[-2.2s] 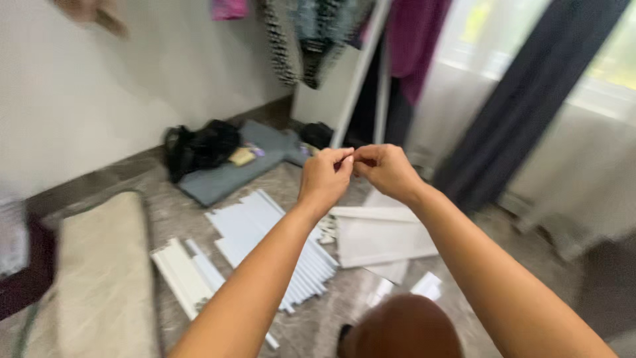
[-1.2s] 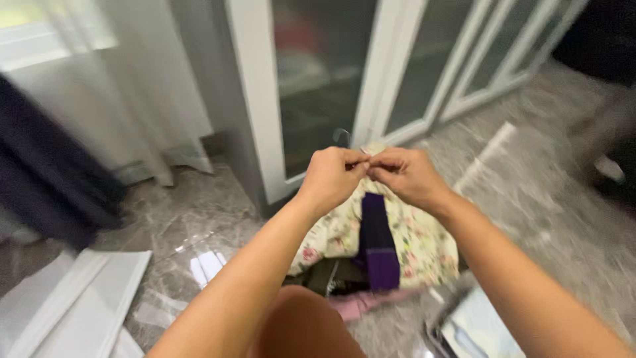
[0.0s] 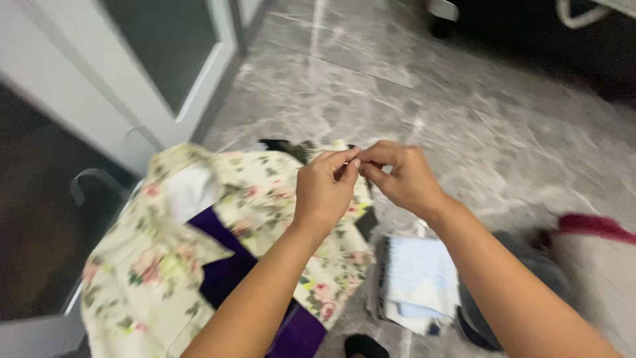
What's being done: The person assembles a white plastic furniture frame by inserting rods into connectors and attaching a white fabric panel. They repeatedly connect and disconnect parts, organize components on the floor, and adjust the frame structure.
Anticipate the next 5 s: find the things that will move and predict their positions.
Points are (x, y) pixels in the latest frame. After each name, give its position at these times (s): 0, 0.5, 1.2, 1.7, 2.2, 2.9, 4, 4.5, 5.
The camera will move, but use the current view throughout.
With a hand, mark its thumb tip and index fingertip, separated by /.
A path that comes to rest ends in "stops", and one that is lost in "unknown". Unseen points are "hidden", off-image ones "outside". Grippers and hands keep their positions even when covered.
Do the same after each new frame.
white wiping cloth: hidden hidden outside outside outside (19, 290) hidden outside outside
left hand: (357, 160)/(358, 148) (522, 343)/(525, 334) outside outside outside (58, 287)/(82, 270) unknown
right hand: (362, 167)/(356, 158) outside/(540, 353) outside outside outside (177, 203)/(167, 199) outside outside outside

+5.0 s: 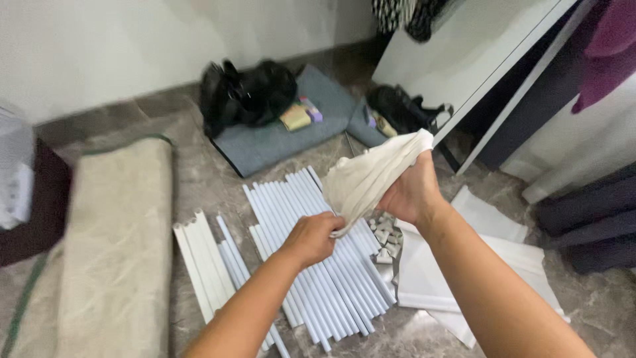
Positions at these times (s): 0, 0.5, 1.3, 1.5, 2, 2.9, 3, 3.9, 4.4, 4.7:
white wiping cloth: (370, 177) (421, 243) (374, 255) (375, 255) (383, 256) outside (596, 167) (502, 182) (421, 274) (445, 267)
long white plastic rod: hidden hidden (342, 197) (345, 207) (336, 144) (497, 225) (494, 216) (524, 140) (353, 146) (272, 166)
left hand: (327, 239)/(341, 230) (352, 246)/(352, 234) (344, 266)/(346, 263) (344, 267)/(345, 263) (365, 191)/(368, 195) (454, 257)/(431, 261) (460, 248)/(436, 252) (456, 225)/(442, 247) (381, 159)/(391, 171) (210, 137)/(229, 148)
right hand: (427, 132)/(365, 151) (440, 176)/(414, 183) (376, 267)/(389, 252) (377, 265)/(387, 250) (393, 262)/(390, 236) (635, 180)/outside (586, 170)/(633, 158) (490, 174)/(526, 157) (418, 253)/(417, 211) (469, 255)/(457, 233)

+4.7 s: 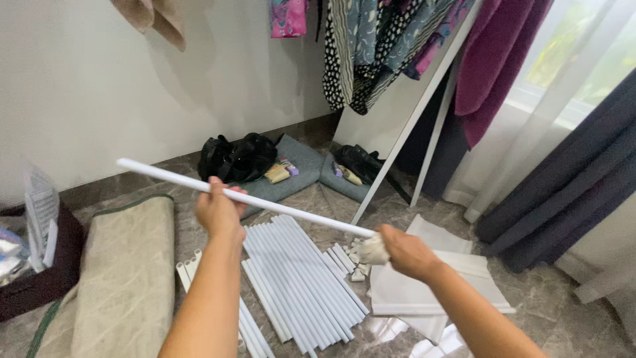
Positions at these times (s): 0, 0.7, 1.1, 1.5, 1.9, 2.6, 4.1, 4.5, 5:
white wiping cloth: (372, 250) (335, 246) (352, 250) (360, 255) (355, 289) (347, 298) (349, 290) (361, 290) (374, 277)
long white plastic rod: (253, 201) (311, 192) (272, 184) (323, 198) (330, 240) (323, 252) (335, 244) stops
white fabric panel: (442, 283) (442, 283) (442, 283) (442, 283) (442, 283) (442, 283) (442, 283) (431, 267) (436, 220)
left hand: (214, 177)/(225, 185) (316, 190)/(323, 193) (264, 171)/(275, 174) (308, 224)/(304, 224) (307, 263)/(303, 261) (312, 280)/(308, 280) (346, 289)/(352, 289) (357, 290)/(364, 289) (374, 281)/(379, 278)
right hand: (396, 249)/(386, 234) (349, 244)/(347, 224) (371, 253)/(359, 228) (374, 259)/(367, 237) (365, 290)/(361, 270) (356, 297)/(353, 271) (401, 311)/(396, 292) (411, 296)/(409, 290) (450, 201)/(444, 198)

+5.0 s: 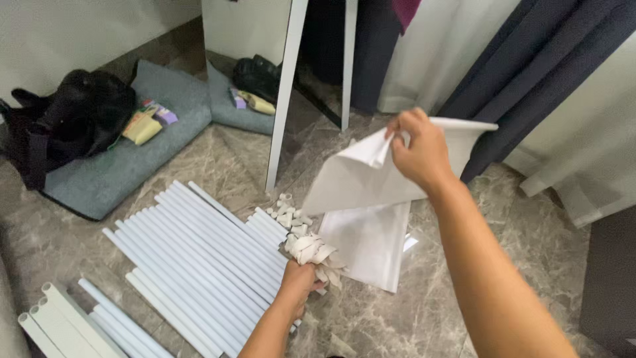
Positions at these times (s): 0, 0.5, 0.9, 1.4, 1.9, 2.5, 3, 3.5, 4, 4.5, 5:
white wiping cloth: (314, 255) (315, 271) (318, 275) (322, 276) (325, 273) (347, 265) (332, 272) (340, 274) (342, 275) (302, 272) (258, 295)
long white plastic rod: (243, 227) (243, 227) (243, 227) (243, 227) (243, 227) (243, 227) (243, 227) (243, 227) (243, 227) (243, 227) (262, 235)
white fabric panel: (383, 169) (375, 197) (367, 213) (373, 213) (368, 211) (477, 256) (408, 218) (400, 225) (383, 206) stops
white fabric panel: (366, 239) (366, 239) (367, 228) (368, 221) (368, 218) (467, 256) (356, 208) stops
left hand: (314, 262)/(321, 253) (314, 270)/(318, 263) (316, 277)/(318, 270) (319, 277)/(322, 271) (324, 275)/(323, 268) (344, 271)/(350, 264) (330, 276)/(334, 268) (344, 278)/(345, 272) (341, 275)/(345, 270) (305, 280)/(311, 274) (255, 295)/(260, 290)
right hand: (401, 138)/(391, 136) (457, 229)/(441, 233) (408, 265)/(404, 264) (407, 258)/(417, 254) (393, 260)/(413, 251) (513, 233)/(511, 208) (358, 239)/(363, 234) (400, 279)/(438, 269) (386, 266)/(419, 251) (308, 289)/(309, 270) (314, 284)/(317, 273)

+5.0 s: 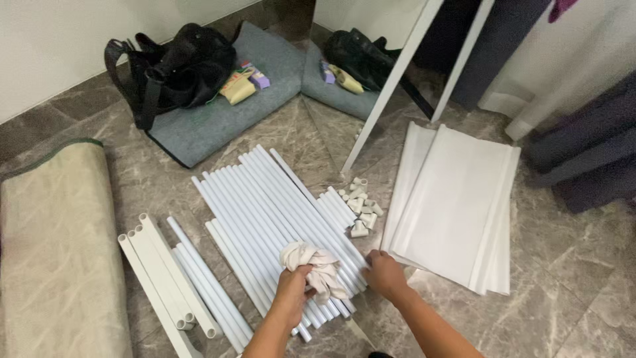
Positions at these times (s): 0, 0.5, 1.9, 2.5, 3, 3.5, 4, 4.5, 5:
white wiping cloth: (312, 266) (301, 244) (320, 134) (320, 188) (337, 197) (400, 223) (448, 285) (375, 267) (362, 247)
long white plastic rod: (321, 209) (275, 184) (344, 123) (218, 125) (214, 139) (304, 160) (415, 214) (316, 214) (310, 202)
left hand: (309, 266)/(313, 262) (307, 237)/(312, 237) (300, 206)/(317, 234) (221, 124)/(236, 140) (199, 128)/(218, 143) (292, 163)/(292, 175) (373, 247)/(372, 238) (346, 281)/(345, 259) (340, 285)/(337, 258)
right hand: (365, 270)/(370, 260) (347, 269)/(349, 257) (340, 98)/(357, 80) (327, 214)/(326, 180) (345, 222)/(346, 188) (402, 244)/(406, 213) (450, 298)/(460, 280) (378, 279)/(378, 258) (366, 258)/(367, 241)

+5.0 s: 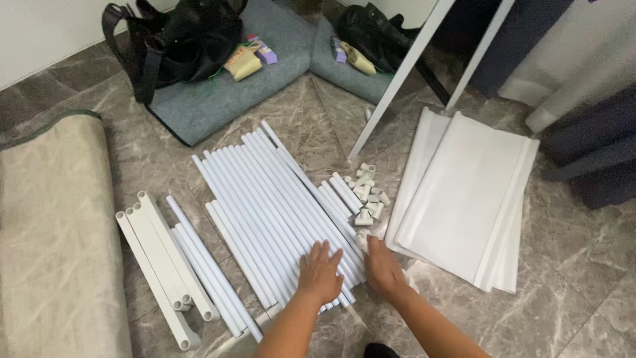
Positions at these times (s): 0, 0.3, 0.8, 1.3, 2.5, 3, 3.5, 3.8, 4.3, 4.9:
white wiping cloth: (364, 242) (364, 238) (361, 238) (356, 236) (360, 246) (361, 223) (348, 253) (346, 255) (345, 241) (483, 90)
long white plastic rod: (314, 193) (330, 192) (314, 185) (322, 194) (323, 193) (321, 173) (332, 191) stops
long white plastic rod: hidden hidden hidden hidden (307, 195) (307, 195) (307, 195) (309, 199) (300, 194) (348, 179)
left hand: (340, 278)/(339, 251) (347, 278)/(347, 249) (348, 279)/(355, 248) (344, 288)/(351, 251) (334, 291)/(343, 249) (334, 290)/(342, 253) (326, 275)/(329, 252) (327, 253)/(322, 241) (296, 218)/(299, 214) (217, 309)/(218, 324)
right hand: (368, 253)/(369, 235) (366, 251)/(370, 235) (361, 248)/(366, 236) (358, 251)/(362, 234) (354, 249)/(367, 242) (356, 229)/(369, 221) (347, 262)/(354, 245) (344, 262)/(352, 249) (353, 214)/(347, 208) outside

